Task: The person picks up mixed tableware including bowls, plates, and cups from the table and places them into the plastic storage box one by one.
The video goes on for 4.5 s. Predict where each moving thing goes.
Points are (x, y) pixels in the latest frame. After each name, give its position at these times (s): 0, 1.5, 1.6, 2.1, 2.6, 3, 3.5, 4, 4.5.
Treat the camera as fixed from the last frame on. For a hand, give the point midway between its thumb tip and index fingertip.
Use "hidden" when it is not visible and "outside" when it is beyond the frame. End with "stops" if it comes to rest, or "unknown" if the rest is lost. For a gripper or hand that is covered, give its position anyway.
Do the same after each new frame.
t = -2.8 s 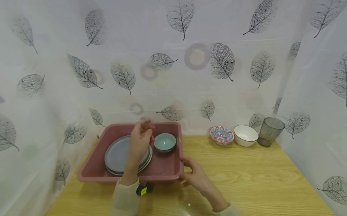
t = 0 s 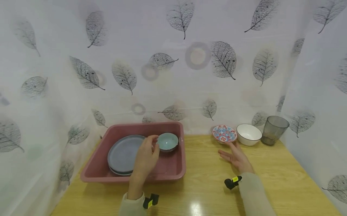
red and blue patterned bowl: (224, 134) (224, 139) (224, 139) (223, 142) (223, 146) (223, 145) (223, 146) (223, 148) (221, 148)
right hand: (231, 140) (230, 142) (230, 143) (229, 147) (230, 149) (230, 149) (230, 149) stops

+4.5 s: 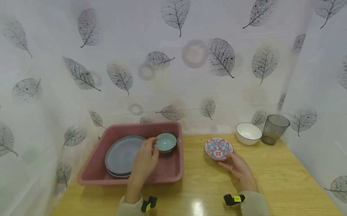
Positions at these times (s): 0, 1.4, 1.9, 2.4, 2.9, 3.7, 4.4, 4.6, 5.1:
red and blue patterned bowl: (219, 149) (219, 139) (214, 141) (205, 150) (200, 158) (198, 167) (196, 168) (195, 166) (188, 155)
left hand: (157, 143) (161, 145) (171, 147) (177, 147) (181, 150) (184, 156) (182, 158) (181, 156) (175, 147)
right hand: (228, 152) (228, 139) (225, 142) (217, 149) (212, 153) (209, 157) (208, 158) (207, 156) (204, 153)

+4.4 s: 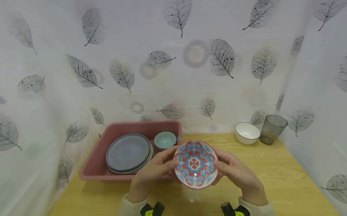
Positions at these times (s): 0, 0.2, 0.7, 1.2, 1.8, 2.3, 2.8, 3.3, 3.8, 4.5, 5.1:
red and blue patterned bowl: (196, 164) (194, 162) (188, 152) (186, 143) (182, 131) (176, 128) (170, 129) (166, 128) (164, 130) (165, 134) (165, 136)
left hand: (182, 155) (181, 153) (176, 143) (175, 135) (170, 124) (167, 123) (162, 124) (158, 127) (156, 130) (156, 137) (155, 137)
right hand: (207, 155) (206, 153) (204, 150) (204, 148) (200, 146) (189, 153) (181, 159) stops

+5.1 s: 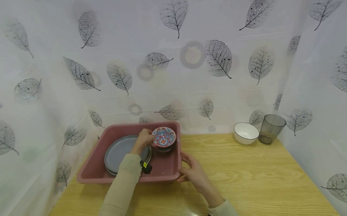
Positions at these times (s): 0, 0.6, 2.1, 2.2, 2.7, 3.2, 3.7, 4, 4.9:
left hand: (153, 139) (153, 140) (152, 137) (151, 136) (148, 121) (146, 116) (148, 128) (151, 134) (157, 138)
right hand: (179, 160) (178, 160) (180, 159) (182, 158) (183, 158) (184, 158) (185, 158) (187, 157) (212, 147)

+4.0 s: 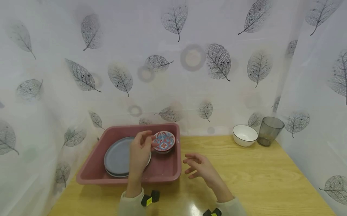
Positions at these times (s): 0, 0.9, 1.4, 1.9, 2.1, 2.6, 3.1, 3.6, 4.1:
left hand: (151, 135) (157, 139) stops
right hand: (186, 158) (211, 148) (241, 150) (253, 157) (253, 155) (253, 150) (251, 143) stops

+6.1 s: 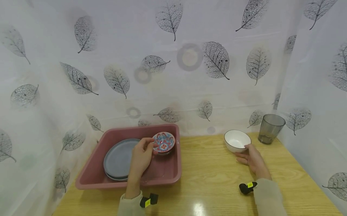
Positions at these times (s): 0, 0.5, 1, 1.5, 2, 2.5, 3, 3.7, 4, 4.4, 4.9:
white bowl with dark rim: (237, 141) (234, 144) (231, 146) (227, 148) (227, 149) (228, 147) (226, 141) (217, 141) (209, 144) (204, 147) (202, 150)
left hand: (153, 142) (154, 142) (153, 142) (153, 142) (154, 142) (156, 143) (161, 143) (177, 145) (185, 147) (190, 152) (188, 147)
right hand: (247, 145) (242, 148) (239, 151) (235, 152) (235, 152) (237, 151) (236, 144) (227, 142) (220, 144) (215, 146) (212, 148)

